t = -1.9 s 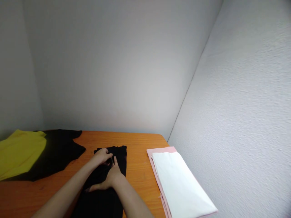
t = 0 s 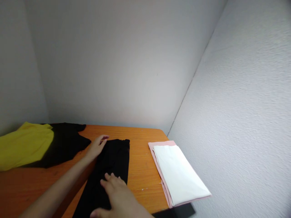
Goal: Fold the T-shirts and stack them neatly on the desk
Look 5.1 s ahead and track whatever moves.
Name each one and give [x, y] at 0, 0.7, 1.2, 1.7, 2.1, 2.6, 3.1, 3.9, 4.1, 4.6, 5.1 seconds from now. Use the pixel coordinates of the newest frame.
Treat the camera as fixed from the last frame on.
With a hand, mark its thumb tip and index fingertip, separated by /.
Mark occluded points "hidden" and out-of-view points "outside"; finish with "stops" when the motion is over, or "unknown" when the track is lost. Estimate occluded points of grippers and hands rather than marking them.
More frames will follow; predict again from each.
black T-shirt: [109, 174] [108, 180] [109, 181] [110, 183] [111, 186] [111, 186] [111, 186] [111, 186] [111, 186] [112, 187] [112, 190]
left hand: [107, 140]/[110, 138] [105, 143]/[104, 144] [95, 171]/[94, 169] [93, 176]/[92, 175] [95, 181]/[107, 168] [95, 193]/[107, 177] [120, 197]/[125, 176] [118, 200]/[124, 177] [103, 194]/[111, 173] outside/[103, 190] outside/[99, 210]
right hand: [95, 210]/[101, 181] [108, 172]/[106, 170] [131, 177]/[132, 184] [133, 175]/[133, 177] [116, 192]/[120, 173] [114, 206]/[118, 181] [116, 156]/[120, 146] [116, 156]/[120, 146] [117, 169]/[118, 154] outside/[116, 190] outside/[120, 215]

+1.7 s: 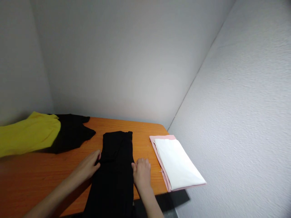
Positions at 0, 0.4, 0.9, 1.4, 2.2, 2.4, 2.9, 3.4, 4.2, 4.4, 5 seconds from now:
black T-shirt: [115, 170] [115, 172] [115, 172] [115, 172] [115, 172] [115, 172] [116, 173] [116, 176] [114, 178] [114, 171] [114, 165]
left hand: [100, 163]/[99, 162] [102, 167]/[112, 156] [102, 176]/[112, 163] [125, 180]/[129, 164] [123, 183]/[128, 164] [110, 177]/[117, 160] [97, 205]/[109, 175] [81, 208]/[106, 190] outside/[101, 197] [102, 175]/[105, 169] [104, 159]/[101, 152]
right hand: [136, 163]/[136, 165] [121, 177]/[124, 161] [120, 188]/[123, 167] [120, 146]/[124, 137] [119, 146]/[123, 137] [121, 157]/[122, 144] [123, 200]/[121, 175] outside/[126, 195] [130, 217]/[123, 210] [135, 180]/[130, 182] [128, 160]/[132, 155]

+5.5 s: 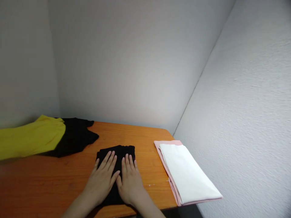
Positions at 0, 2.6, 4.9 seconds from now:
black T-shirt: [116, 173] [184, 170] [184, 166]
yellow T-shirt: [30, 138] [30, 138] [112, 183]
left hand: [118, 172]/[117, 158] [178, 166]/[174, 160] [96, 116]/[97, 118]
right hand: [117, 175]/[123, 159] [204, 176]/[207, 178] unknown

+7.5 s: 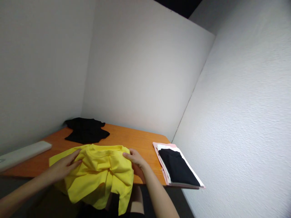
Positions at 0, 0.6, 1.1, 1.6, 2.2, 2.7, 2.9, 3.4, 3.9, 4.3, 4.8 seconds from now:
yellow T-shirt: [99, 173] [126, 138] [119, 156] [123, 142] [118, 159] [121, 154] [121, 154] [121, 154] [121, 154] [120, 154] [119, 161]
black T-shirt: [86, 131] [86, 131] [86, 131] [86, 131] [86, 131] [88, 127] [90, 126] [85, 117] [93, 123] stops
left hand: [83, 158]/[85, 151] [79, 83]/[80, 75] unknown
right hand: [123, 152]/[122, 156] [173, 97]/[177, 100] [198, 100]/[206, 108] [161, 106]/[165, 110] [133, 147]/[136, 143] [136, 146]/[139, 142] unknown

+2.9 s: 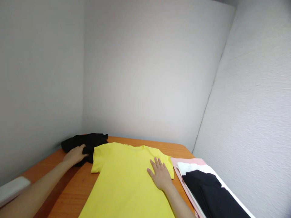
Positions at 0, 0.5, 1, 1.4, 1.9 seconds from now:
yellow T-shirt: [129, 183] [129, 183] [129, 183] [128, 182] [127, 196]
black T-shirt: [84, 147] [71, 139] [74, 152] stops
left hand: [88, 154]/[85, 148] [67, 135]/[70, 127] [104, 147]/[103, 142] [119, 160]/[117, 151] [121, 159]/[120, 151]

